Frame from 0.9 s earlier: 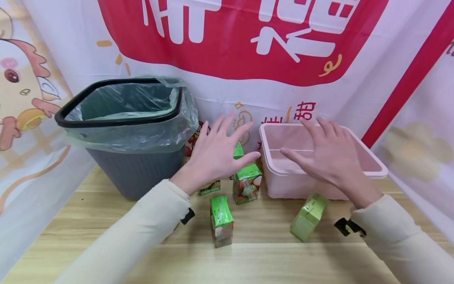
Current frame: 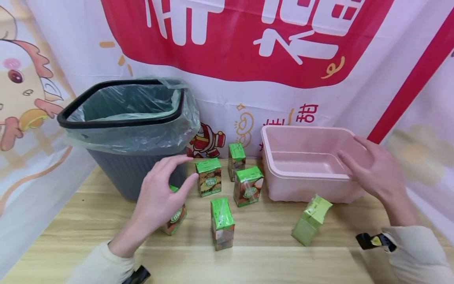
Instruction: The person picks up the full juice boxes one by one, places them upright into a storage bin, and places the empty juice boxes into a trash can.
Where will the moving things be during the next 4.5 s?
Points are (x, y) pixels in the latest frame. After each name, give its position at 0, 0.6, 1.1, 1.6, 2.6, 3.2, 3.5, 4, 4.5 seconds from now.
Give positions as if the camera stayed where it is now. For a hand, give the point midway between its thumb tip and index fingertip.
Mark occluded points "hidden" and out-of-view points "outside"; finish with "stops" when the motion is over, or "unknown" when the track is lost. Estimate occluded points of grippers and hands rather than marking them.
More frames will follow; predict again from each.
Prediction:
green and red juice box: (174, 215) (170, 210) (174, 209) (179, 209) (179, 201) (202, 182) (215, 170) (240, 150) (262, 138)
left hand: (192, 167) (175, 187) (172, 194) (178, 198) (177, 189) (200, 172) (214, 160) (238, 135) (261, 122)
right hand: (343, 144) (347, 150) (346, 151) (349, 153) stops

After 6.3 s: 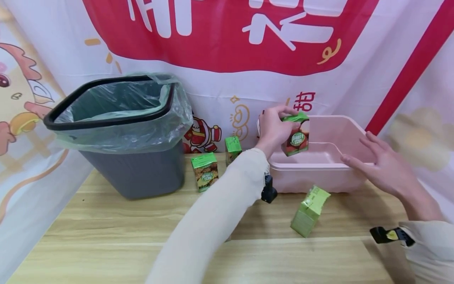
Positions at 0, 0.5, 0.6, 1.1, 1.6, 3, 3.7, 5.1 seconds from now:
green and red juice box: (296, 134) (297, 144) (295, 146) (297, 150) (294, 153) (297, 156) stops
left hand: (295, 118) (298, 129) (298, 131) (298, 138) (294, 141) (302, 130) (280, 121) (242, 161)

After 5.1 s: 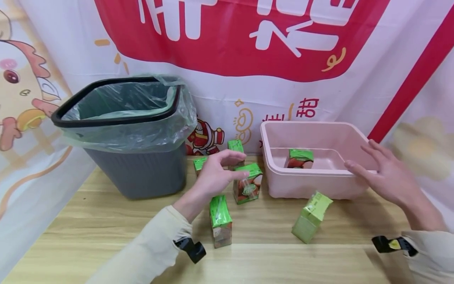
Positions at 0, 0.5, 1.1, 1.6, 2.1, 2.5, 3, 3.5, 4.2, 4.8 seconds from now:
green and red juice box: (248, 184) (248, 184) (248, 183) (248, 184) (246, 179) (245, 167) (243, 148) (252, 131) (278, 119) (283, 129)
left hand: (244, 164) (244, 169) (245, 173) (245, 175) (243, 166) (242, 151) (238, 130) (245, 113) (272, 103) (280, 116)

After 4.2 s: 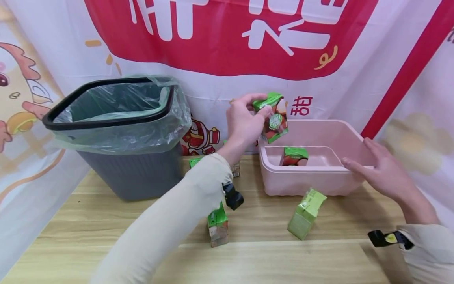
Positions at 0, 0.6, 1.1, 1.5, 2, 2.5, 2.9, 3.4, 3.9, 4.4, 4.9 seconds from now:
green and red juice box: (272, 118) (278, 127) (279, 135) (280, 139) (282, 143) (281, 148) (281, 150) (277, 152) stops
left hand: (265, 101) (274, 114) (276, 123) (278, 127) (281, 133) (281, 136) (279, 140) (281, 139) (281, 137) (280, 136) (282, 132)

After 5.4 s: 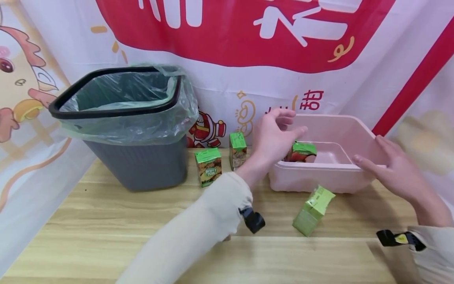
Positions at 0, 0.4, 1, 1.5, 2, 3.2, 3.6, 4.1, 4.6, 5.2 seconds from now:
pale green pear juice box: (314, 211) (314, 211) (314, 211) (318, 206) (316, 209) (320, 206) (324, 184) (323, 141) (325, 122) (319, 117)
left hand: (297, 121) (309, 149) (325, 192) (325, 205) (316, 205) (320, 194) (325, 167) (320, 119) (322, 101) (315, 104)

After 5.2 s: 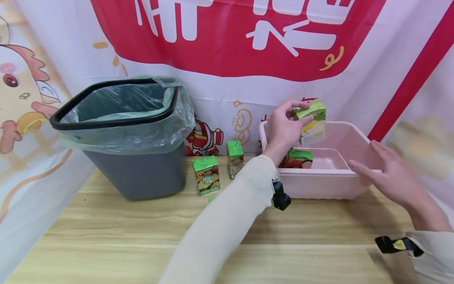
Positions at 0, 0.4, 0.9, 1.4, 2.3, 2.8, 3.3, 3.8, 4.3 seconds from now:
pale green pear juice box: (311, 122) (308, 130) (308, 139) (308, 144) (307, 149) stops
left hand: (307, 111) (304, 120) (307, 130) (302, 138) (300, 142) (307, 137) (312, 125) (284, 113) (217, 118)

